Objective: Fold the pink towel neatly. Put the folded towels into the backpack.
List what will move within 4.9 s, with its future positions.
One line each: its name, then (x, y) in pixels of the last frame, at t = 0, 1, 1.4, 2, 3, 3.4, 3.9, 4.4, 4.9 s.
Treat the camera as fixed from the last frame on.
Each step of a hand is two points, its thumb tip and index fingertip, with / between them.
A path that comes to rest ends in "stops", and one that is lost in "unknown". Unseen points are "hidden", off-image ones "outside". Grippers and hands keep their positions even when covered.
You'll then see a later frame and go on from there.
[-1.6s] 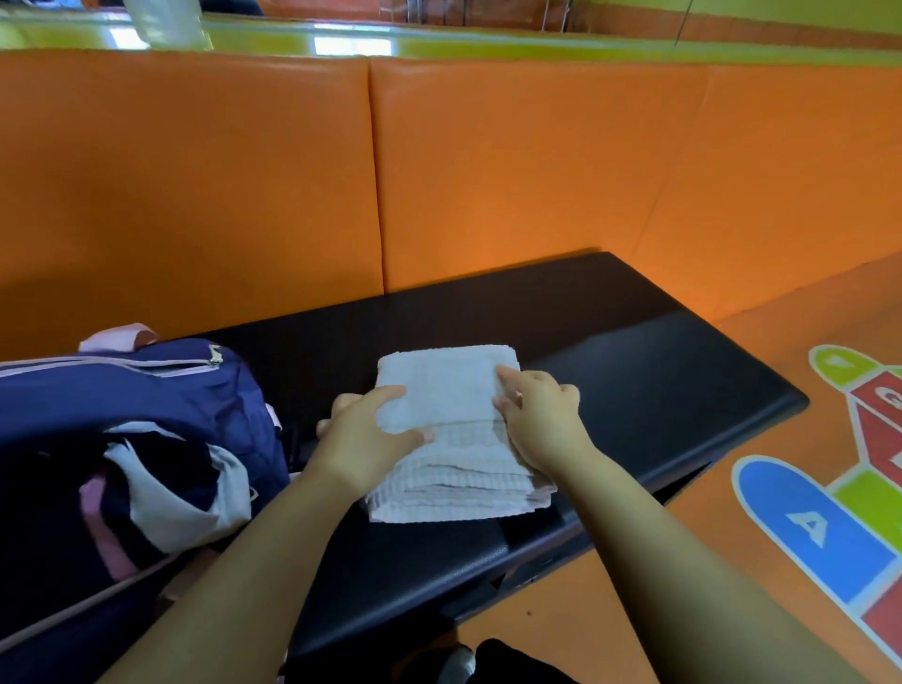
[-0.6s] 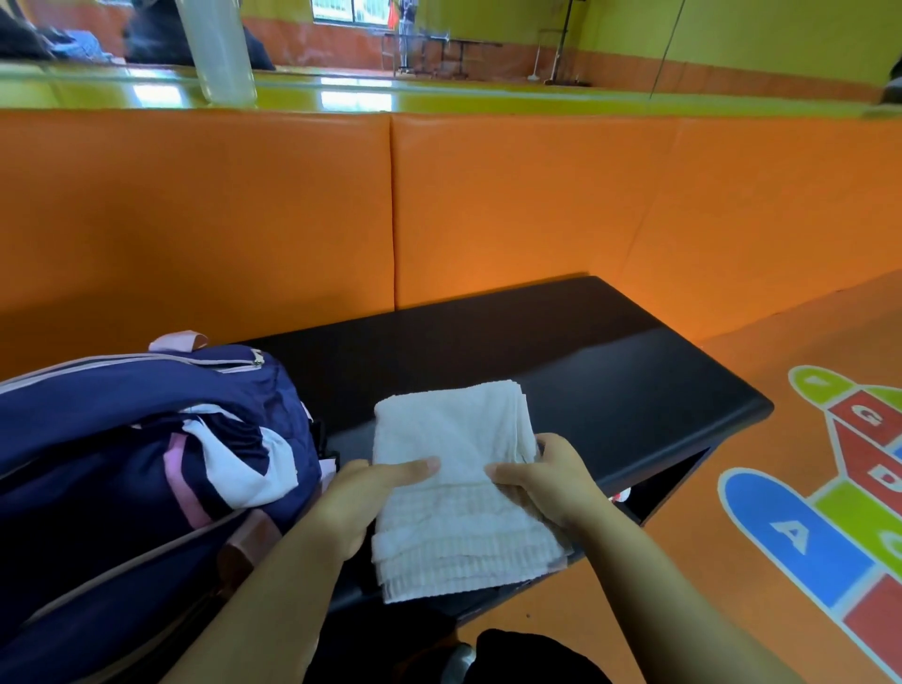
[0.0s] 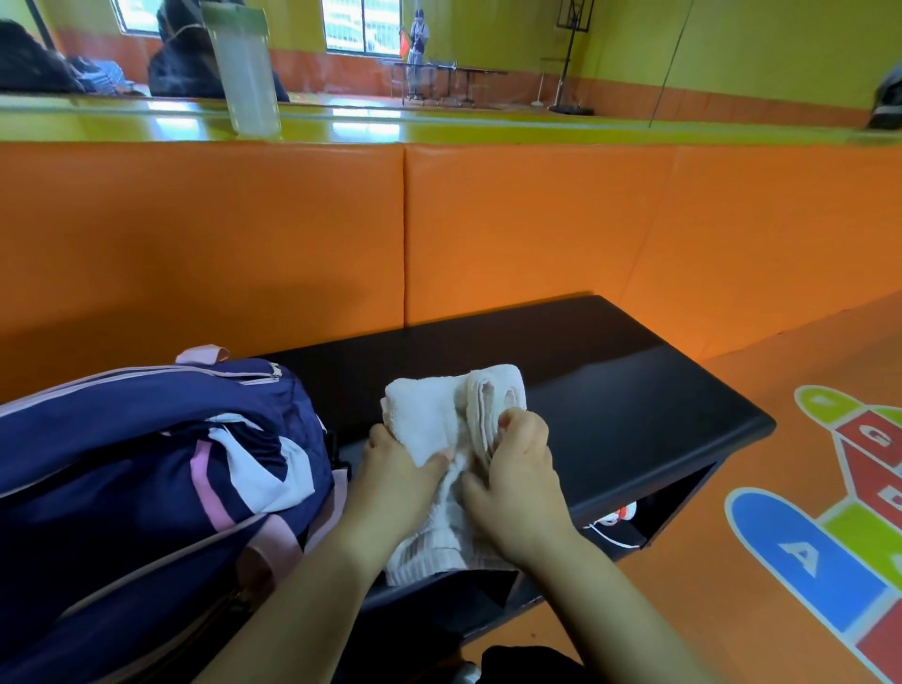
stack of folded pale towels: (451, 465) (451, 469) (451, 477) (32, 490) outside outside outside outside outside
navy bag with pink straps: (158, 515) (158, 515) (158, 515) (192, 537) (246, 515) stops
left hand: (446, 447)/(393, 431) (455, 463)/(450, 454) (353, 489)/(348, 493) outside outside outside outside outside outside
right hand: (465, 461)/(494, 426) (404, 524)/(466, 426) (458, 528)/(456, 447) (147, 535)/(106, 369) outside outside outside (2, 644)/outside outside

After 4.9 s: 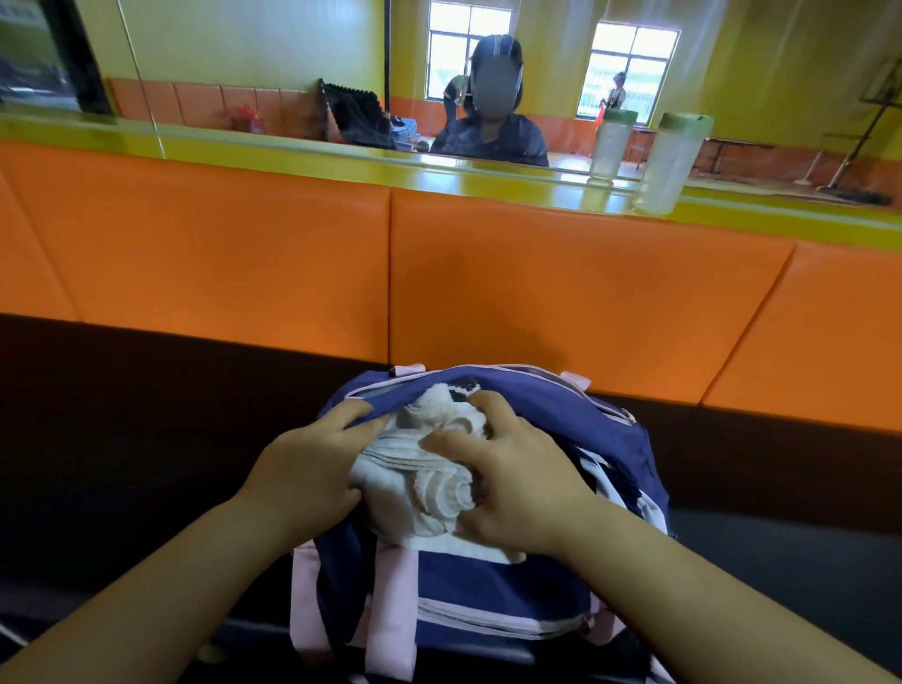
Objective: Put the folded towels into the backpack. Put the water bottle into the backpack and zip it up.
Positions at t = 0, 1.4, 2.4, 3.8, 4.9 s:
stack of folded pale towels: (423, 472) (372, 449) (367, 457) stops
navy bag with pink straps: (486, 522) (478, 503) (474, 515) hidden hidden
clear water bottle with green lid: (671, 165) (671, 165) (671, 165) (671, 165) (674, 129)
left hand: (343, 512)/(382, 440) (351, 449)/(385, 382) (358, 495)/(347, 478) (567, 217)/(560, 200) (542, 255)/(542, 233)
right hand: (458, 509)/(424, 444) (393, 493)/(384, 449) (510, 556)/(523, 544) (679, 165)/(715, 88) (675, 146)/(700, 71)

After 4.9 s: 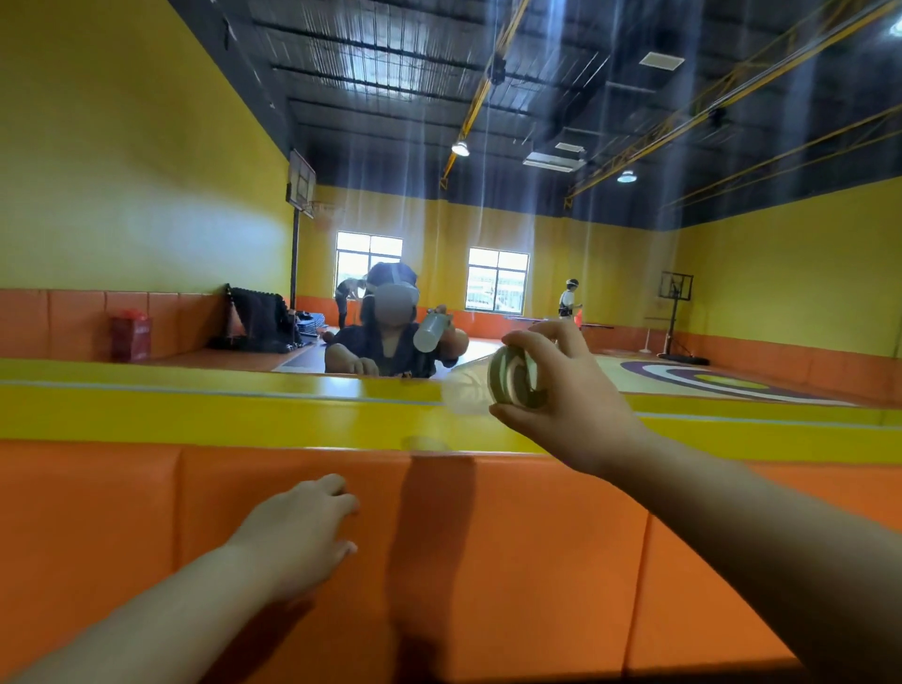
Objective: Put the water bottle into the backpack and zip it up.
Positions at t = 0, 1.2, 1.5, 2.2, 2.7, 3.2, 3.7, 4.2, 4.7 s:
clear water bottle with green lid: (493, 382) outside outside outside outside outside outside outside outside
left hand: (371, 534)/(374, 496) outside outside outside outside outside outside outside outside
right hand: (492, 409)/(499, 336) outside outside outside outside outside outside outside outside

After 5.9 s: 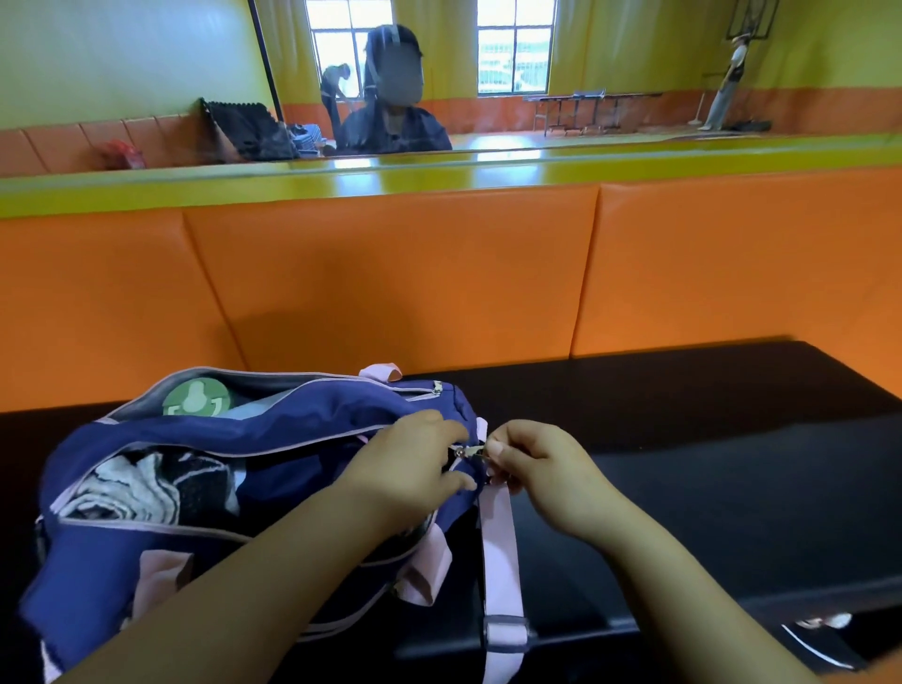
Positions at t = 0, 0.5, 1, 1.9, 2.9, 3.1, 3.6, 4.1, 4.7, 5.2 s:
navy bag with pink straps: (261, 515) (267, 514) (258, 523) (251, 534) (230, 529) (263, 517) (294, 490) (305, 479) (302, 494) (284, 499)
left hand: (476, 465)/(470, 435) (463, 447)/(463, 454) (381, 463)/(396, 476) (166, 512)/(175, 512) (124, 451)/(135, 443) (284, 422)/(283, 420) (445, 399)/(458, 378) (459, 401)/(441, 394) (378, 390)/(378, 386) (303, 385)/(305, 385)
right hand: (489, 441)/(490, 469) (469, 472)/(463, 431) (479, 474)/(481, 464) (303, 497)/(303, 472) (307, 475)/(316, 459) (395, 430)/(407, 422) (461, 421)/(466, 392) (462, 416)/(457, 387) (476, 411)/(472, 400) (381, 396)/(377, 395)

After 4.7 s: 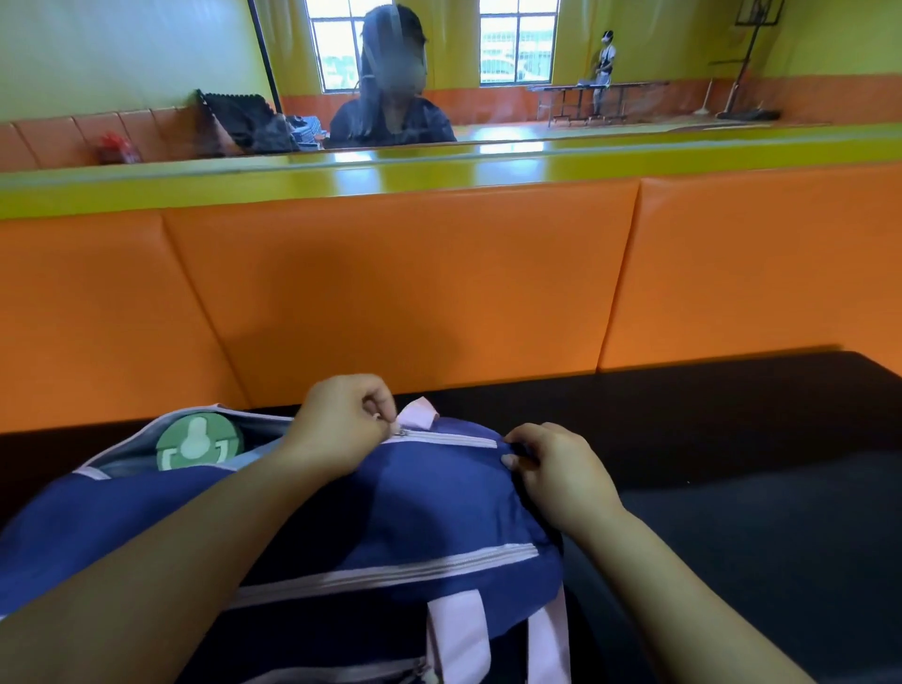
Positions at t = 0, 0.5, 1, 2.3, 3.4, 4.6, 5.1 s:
navy bag with pink straps: (303, 564) (281, 574) (261, 591) (213, 657) (267, 619) (273, 627) (257, 626)
left hand: (392, 427)/(393, 425) (303, 424)/(306, 429) (176, 440)/(161, 447) (234, 601)/(234, 598) (431, 679)/outside outside outside
right hand: (505, 448)/(500, 433) (396, 434)/(390, 430) (296, 437)/(300, 440) (419, 586)/(414, 560) (486, 642)/(464, 603) outside/(428, 656) outside

